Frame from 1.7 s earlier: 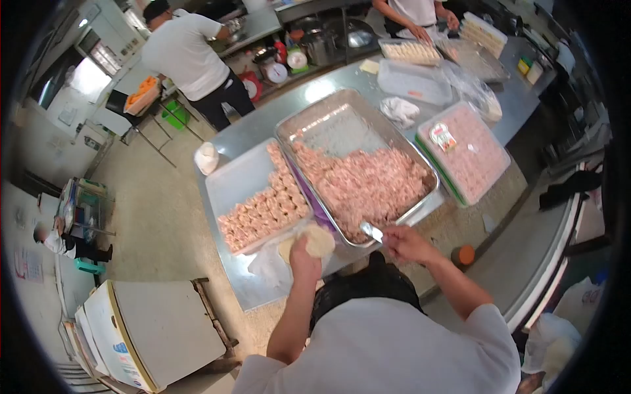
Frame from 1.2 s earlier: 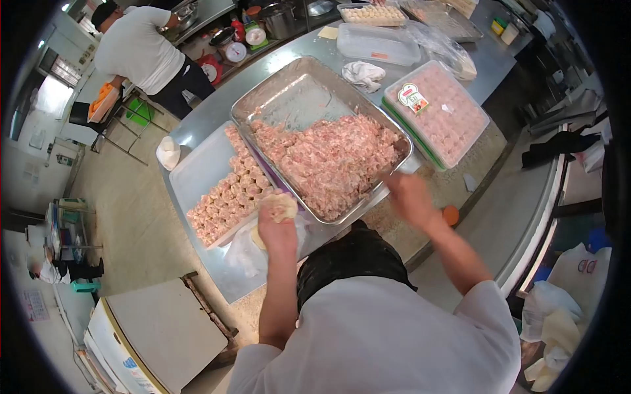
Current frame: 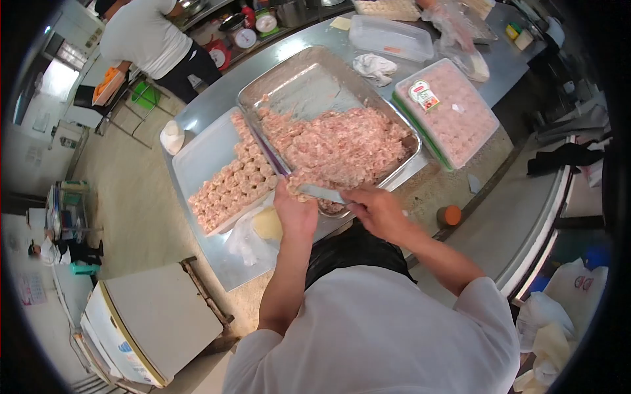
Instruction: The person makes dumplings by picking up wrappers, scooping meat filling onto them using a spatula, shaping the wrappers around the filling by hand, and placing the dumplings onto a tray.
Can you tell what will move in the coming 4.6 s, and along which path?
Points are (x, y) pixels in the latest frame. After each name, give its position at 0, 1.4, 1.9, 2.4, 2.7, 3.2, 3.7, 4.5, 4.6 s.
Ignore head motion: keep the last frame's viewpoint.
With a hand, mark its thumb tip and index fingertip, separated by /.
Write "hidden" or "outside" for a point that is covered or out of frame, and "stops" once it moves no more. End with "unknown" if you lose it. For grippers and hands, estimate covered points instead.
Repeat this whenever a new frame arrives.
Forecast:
metal spatula: (326, 194) (334, 192) (373, 161) (319, 192) (320, 188) (348, 182) (354, 182) (369, 159) (366, 163)
dumpling wrapper with meat filling: (299, 187) (295, 181) (289, 186) (295, 187) (295, 183) (321, 195) (325, 195) (333, 170) (334, 170)
left hand: (279, 177)/(293, 168) (277, 175)/(291, 164) (267, 179)/(280, 170) (276, 182)/(288, 173) (279, 173)/(288, 168) (341, 218)/(340, 187) (349, 207)/(340, 188) (354, 183)/(345, 157) (356, 183)/(347, 163)
right hand: (355, 207)/(346, 195) (362, 205)/(351, 191) (389, 172)/(385, 167) (351, 206)/(340, 191) (348, 202)/(339, 188) (376, 170)/(378, 168) (377, 173)/(391, 173) (392, 157)/(404, 163) (390, 160)/(404, 167)

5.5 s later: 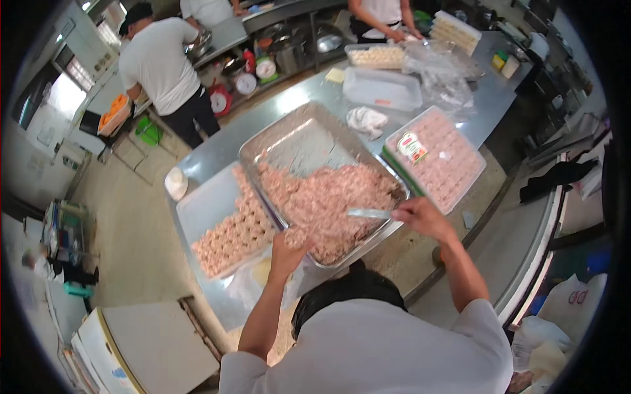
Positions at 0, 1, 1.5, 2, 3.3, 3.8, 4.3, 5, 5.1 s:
metal spatula: (372, 214) (360, 236) (356, 235) (348, 230) (369, 205) (333, 242) (334, 252) (339, 240) (337, 243)
dumpling wrapper with meat filling: (295, 237) (336, 241) (333, 242) (308, 237) (309, 245) (309, 250) (310, 257) (302, 253) (302, 250)
left hand: (315, 240)/(307, 233) (356, 246)/(348, 242) (350, 247)/(343, 242) (326, 251)/(319, 229) (325, 254)/(321, 232) (327, 263)/(324, 247) (328, 267)/(322, 262) (322, 262)/(314, 240) (323, 266)/(316, 242)
right hand: (394, 219)/(400, 220) (381, 231)/(386, 231) (377, 225)/(388, 225) (373, 227)/(382, 231) (382, 202)/(389, 203) (356, 235)/(366, 236) (355, 244)/(364, 244) (360, 236)/(372, 239) (358, 236)/(370, 242)

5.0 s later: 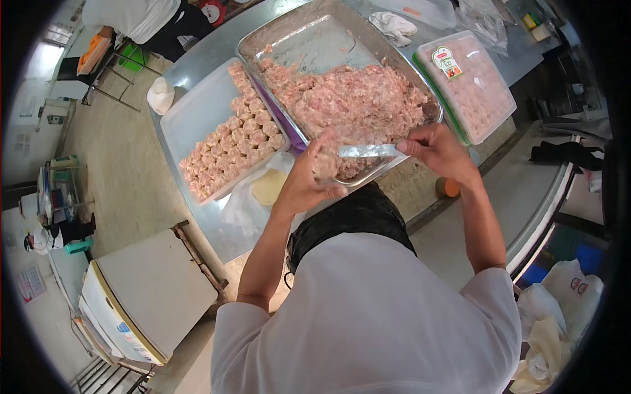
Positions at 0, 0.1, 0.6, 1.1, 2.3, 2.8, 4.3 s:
metal spatula: (370, 151) (369, 154) (349, 167) (357, 142) (352, 170) (369, 153) (415, 107)
dumpling wrapper with meat filling: (324, 164) (323, 160) (325, 172) (305, 159) (225, 111) stops
left hand: (351, 178)/(339, 148) (351, 183)/(340, 150) (351, 183)/(339, 172) (328, 165)/(316, 149) (223, 120)/(227, 102) (226, 125)/(223, 119) (238, 188)/(228, 178)
right hand: (399, 148)/(411, 155) (397, 147)/(409, 157) (378, 157)/(393, 160) (383, 136)/(395, 144) (376, 167)/(383, 174) (388, 174)/(387, 164) (437, 128)/(429, 118)

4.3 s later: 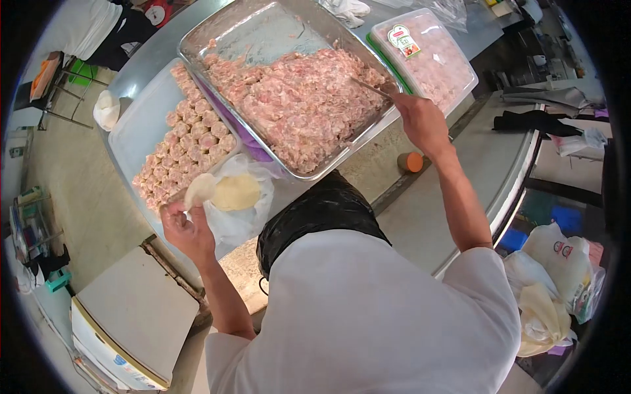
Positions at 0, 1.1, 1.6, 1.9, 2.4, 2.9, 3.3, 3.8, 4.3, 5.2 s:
metal spatula: (374, 90) (372, 133) (354, 148) (335, 157) (297, 160) (354, 121) (363, 121) (362, 137) (352, 127) (295, 151)
dumpling wrapper with meat filling: (199, 190) (235, 142) (240, 164) (248, 162) (259, 154) (237, 167) (241, 169) (250, 164) (257, 164) (253, 154)
left hand: (193, 200)/(182, 192) (213, 137)/(228, 119) (210, 162)/(226, 141) (218, 160)/(241, 139) (227, 150)/(250, 132) (206, 164)/(225, 142) (213, 167)/(233, 146) (225, 158)/(246, 142) (231, 155)/(250, 139) (220, 144)/(234, 128)
right hand: (399, 109)/(389, 100) (389, 144)/(374, 134) (383, 155)/(379, 156) (358, 166)/(349, 166) (332, 173)/(320, 159) (386, 132)/(383, 131) (390, 135)/(388, 135) (384, 148)/(382, 155) (374, 140)/(373, 148) (336, 158)/(327, 146)

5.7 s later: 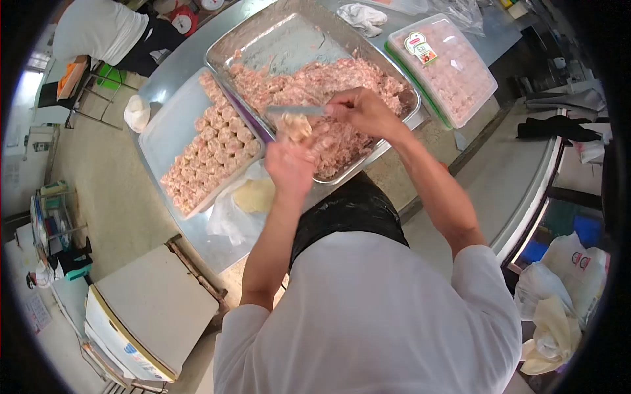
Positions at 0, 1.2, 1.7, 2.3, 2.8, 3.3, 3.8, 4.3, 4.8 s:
metal spatula: (301, 110) (381, 114) (379, 107) (328, 162) (339, 148) (360, 157) (344, 167) (343, 156) (333, 169)
dumpling wrapper with meat filling: (294, 127) (305, 153) (308, 175) (300, 161) (302, 159) (321, 186) (324, 180) (315, 175) (302, 189)
left hand: (278, 135)/(294, 130) (276, 153)/(292, 131) (281, 173)/(296, 153) (272, 156)/(284, 142) (309, 163)/(304, 142) (343, 197)/(326, 174) (352, 184)/(338, 176) (348, 184)/(330, 164) (326, 182)/(314, 182)
right hand: (335, 109)/(338, 113) (414, 118)/(407, 112) (412, 114)/(404, 111) (365, 167)/(347, 154) (374, 139)/(369, 133) (382, 139)/(389, 137) (372, 146)/(384, 146) (369, 140)/(385, 143) (358, 146)/(369, 142)

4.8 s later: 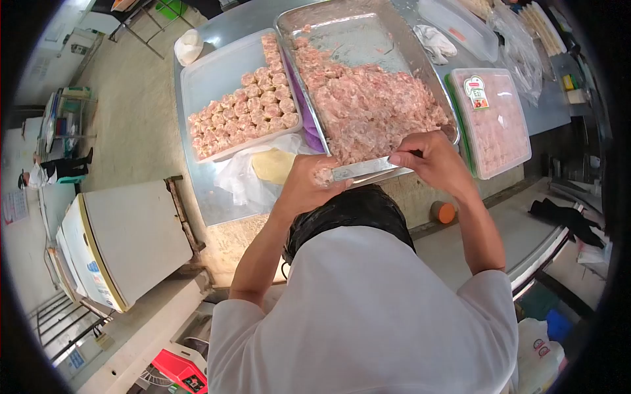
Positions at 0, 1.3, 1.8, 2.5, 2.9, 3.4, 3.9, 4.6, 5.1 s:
metal spatula: (362, 168) (320, 164) (298, 161) (316, 158) (336, 174) (344, 184) (347, 183) (320, 140) (248, 166)
dumpling wrapper with meat filling: (325, 175) (282, 174) (270, 166) (281, 160) (220, 83) (233, 82) (232, 90) stops
left hand: (351, 179)/(339, 174) (312, 186)/(301, 172) (297, 178)/(287, 165) (303, 176)/(298, 161) (225, 95)/(228, 76) (229, 91)/(238, 75) (230, 81)/(233, 71) (203, 114)/(281, 101) (203, 166)/(254, 139)
right hand: (393, 157)/(403, 158) (349, 152)/(364, 157) (328, 154)/(344, 165) (344, 152)/(358, 160) (359, 175)/(368, 185) (366, 188)/(374, 197) (372, 189)/(377, 196) (342, 169)/(339, 164) (276, 182)/(276, 179)

